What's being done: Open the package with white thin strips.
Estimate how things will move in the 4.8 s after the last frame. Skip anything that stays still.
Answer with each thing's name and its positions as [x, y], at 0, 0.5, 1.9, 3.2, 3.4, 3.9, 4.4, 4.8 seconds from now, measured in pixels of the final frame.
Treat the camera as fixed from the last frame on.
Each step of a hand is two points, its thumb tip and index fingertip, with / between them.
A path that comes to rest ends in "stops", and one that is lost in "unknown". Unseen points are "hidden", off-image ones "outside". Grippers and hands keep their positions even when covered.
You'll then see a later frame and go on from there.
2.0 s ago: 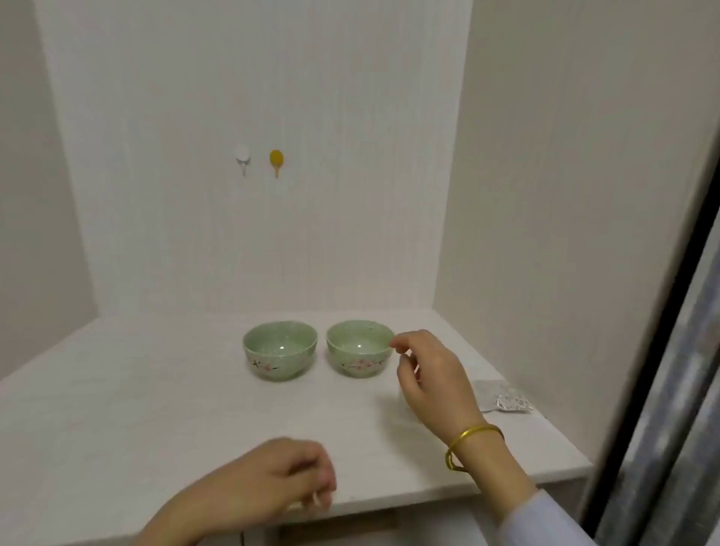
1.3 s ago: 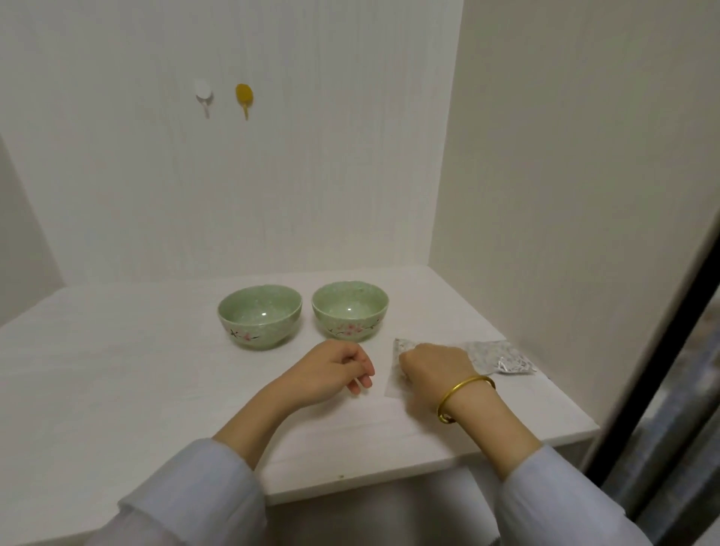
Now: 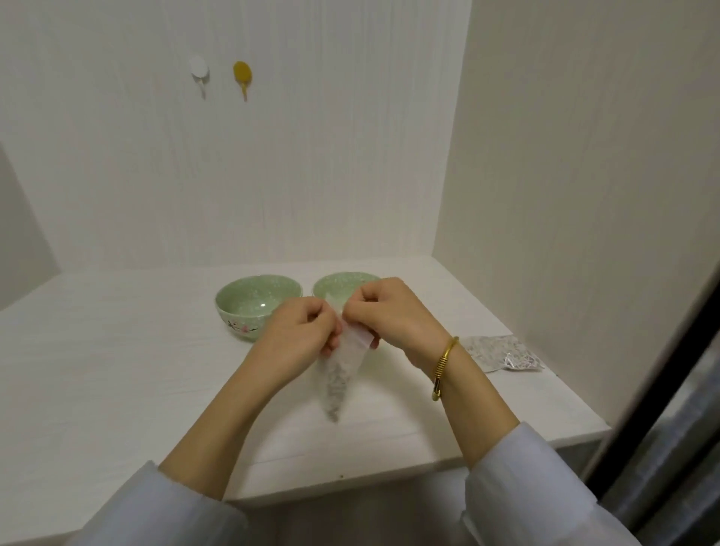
clear plastic zip bag: [342, 366] [315, 377] [322, 373] [325, 376] [324, 379] [332, 366] [338, 322] [349, 316]
white thin strips: [335, 396] [313, 405] [322, 402] [326, 407] [324, 408] [332, 398] [324, 360] [343, 353]
left hand: [326, 316]/[339, 332] [310, 322]/[306, 340] [321, 329]/[331, 352] [338, 334]/[338, 357] [327, 345]/[333, 346] [301, 328]/[311, 335] [317, 280]/[341, 283] [322, 275]/[349, 273]
right hand: [349, 315]/[353, 325] [306, 329]/[311, 341] [317, 321]/[338, 344] [325, 332]/[343, 343] [323, 337]/[330, 354] [359, 328]/[369, 335] [362, 311]/[348, 331] [353, 306]/[330, 311]

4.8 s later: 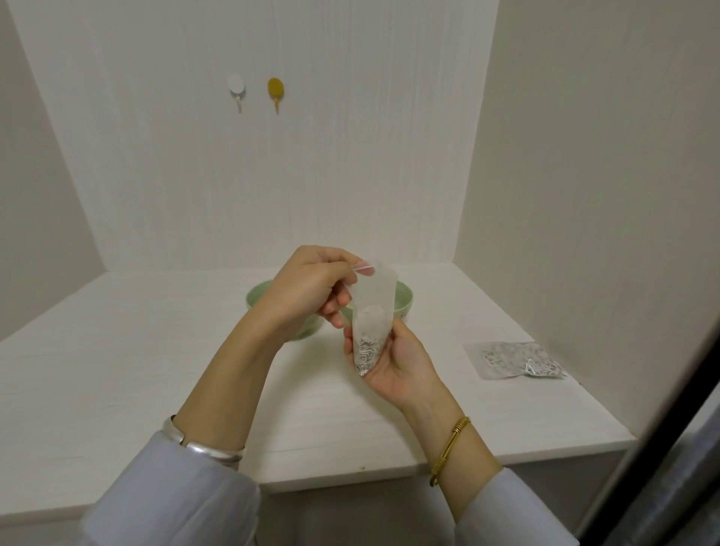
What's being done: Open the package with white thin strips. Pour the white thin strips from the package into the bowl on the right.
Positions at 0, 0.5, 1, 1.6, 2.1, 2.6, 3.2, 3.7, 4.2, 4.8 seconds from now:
clear plastic zip bag: [372, 317] [408, 316] [424, 316] [448, 282] [442, 298] [429, 304] [396, 322] [391, 330] [390, 333] [388, 335]
green floral ceramic bowl: [396, 301] [396, 301] [374, 301] [361, 343] [359, 382] stops
white thin strips: [367, 352] [403, 346] [419, 345] [442, 311] [437, 326] [432, 334] [417, 334] [413, 331] [412, 333] [406, 338]
left hand: [348, 278]/[374, 276] [351, 301]/[350, 311] [368, 310]/[364, 313] [325, 335]/[346, 350] [329, 354]/[339, 378] [345, 322]/[349, 358] [345, 341]/[357, 352] [345, 341]/[353, 355] stops
right hand: [376, 308]/[355, 312] [402, 321]/[401, 315] [416, 325]/[420, 320] [441, 288]/[442, 283] [440, 312]/[433, 297] [432, 302]/[438, 308] [418, 297]/[433, 310] [417, 291]/[433, 310] [414, 289]/[421, 302] [413, 289]/[435, 304]

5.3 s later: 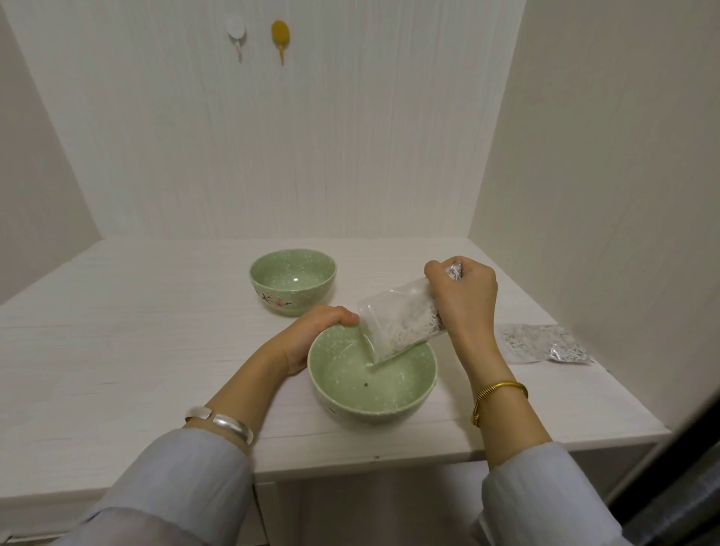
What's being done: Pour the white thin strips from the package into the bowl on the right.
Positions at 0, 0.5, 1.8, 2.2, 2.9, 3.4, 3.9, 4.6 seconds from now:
white thin strips: [421, 323] [415, 329] [407, 336] [408, 337] [368, 388] stops
right hand: [433, 267]/[457, 285] [431, 266]/[444, 286] [428, 268]/[434, 285] stops

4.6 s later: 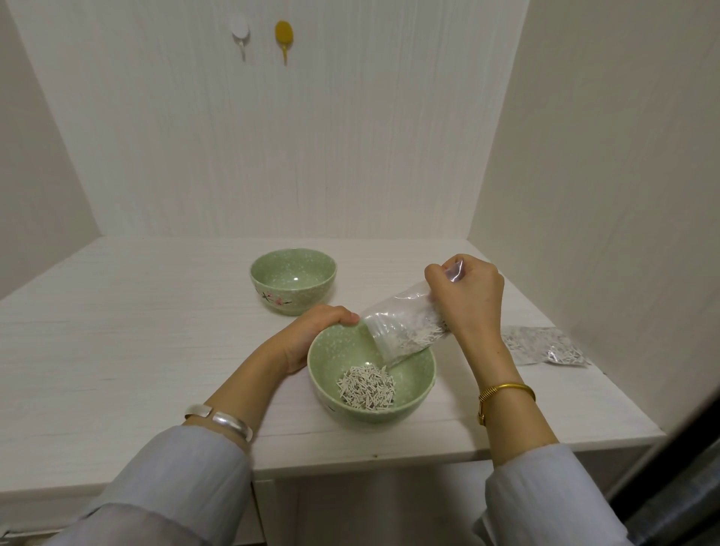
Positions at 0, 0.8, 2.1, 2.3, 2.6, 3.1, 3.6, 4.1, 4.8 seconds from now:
right hand: [435, 270]/[436, 285] [440, 268]/[441, 284] [439, 264]/[438, 281] [435, 260]/[438, 277] [433, 260]/[438, 277] [436, 259]/[439, 276] stops

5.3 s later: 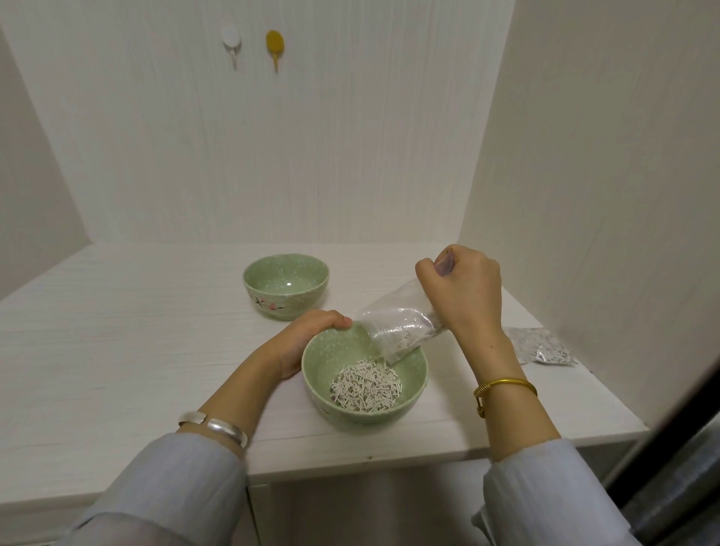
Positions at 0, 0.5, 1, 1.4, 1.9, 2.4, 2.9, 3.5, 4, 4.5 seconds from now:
clear plastic zip bag: [402, 317] [403, 316] [406, 314] [409, 314] [412, 313] [412, 312] [395, 314] [375, 335] [361, 337] [359, 296]
left hand: [353, 326]/[358, 337] [351, 325]/[357, 337] [352, 325]/[355, 335] [351, 325]/[357, 336] [350, 325]/[357, 336] [353, 326]/[357, 336] [350, 327]/[358, 342] [351, 326]/[367, 330] [381, 330]/[355, 331] [367, 307]/[366, 295]
right hand: [428, 258]/[433, 275] [428, 255]/[434, 271] [433, 254]/[437, 269] [435, 253]/[439, 268] [437, 253]/[442, 268] [434, 249]/[438, 264] [408, 243]/[417, 257] [359, 261]/[378, 270] [316, 264]/[351, 250] [367, 318]/[371, 300]

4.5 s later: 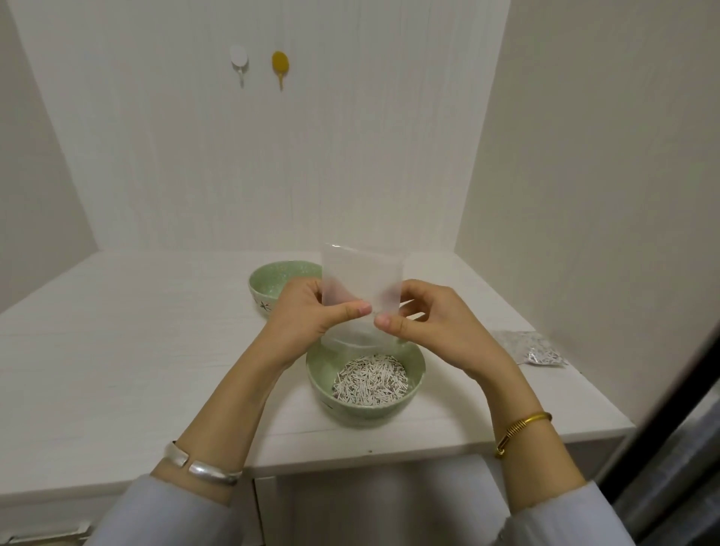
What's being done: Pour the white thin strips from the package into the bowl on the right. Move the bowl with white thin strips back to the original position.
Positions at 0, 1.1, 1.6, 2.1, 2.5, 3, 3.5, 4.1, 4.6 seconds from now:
clear plastic zip bag: [362, 295] [368, 301] [436, 325] [440, 353] stops
green floral ceramic bowl: [366, 376] [366, 376] [365, 370] [368, 366] [365, 331] [385, 334] [382, 287] [376, 286] [377, 284]
white thin strips: [370, 381] [370, 381] [370, 381] [372, 372] [371, 342] [385, 343] [386, 292] [381, 290] [381, 288]
left hand: [368, 308]/[367, 298] [374, 289]/[374, 286] [325, 343]/[341, 357] [325, 380]/[359, 365] [336, 356]/[358, 330] [349, 351]/[375, 332] [367, 299]/[370, 293] [367, 296]/[358, 291] [370, 285]/[360, 287]
right hand: [368, 318]/[372, 302] [381, 322]/[375, 324] [456, 335]/[456, 321] [453, 339]/[459, 329] [451, 331]/[457, 322] [450, 325]/[455, 317] [449, 323]/[452, 315] [461, 325]/[460, 319] [486, 336]/[479, 335]

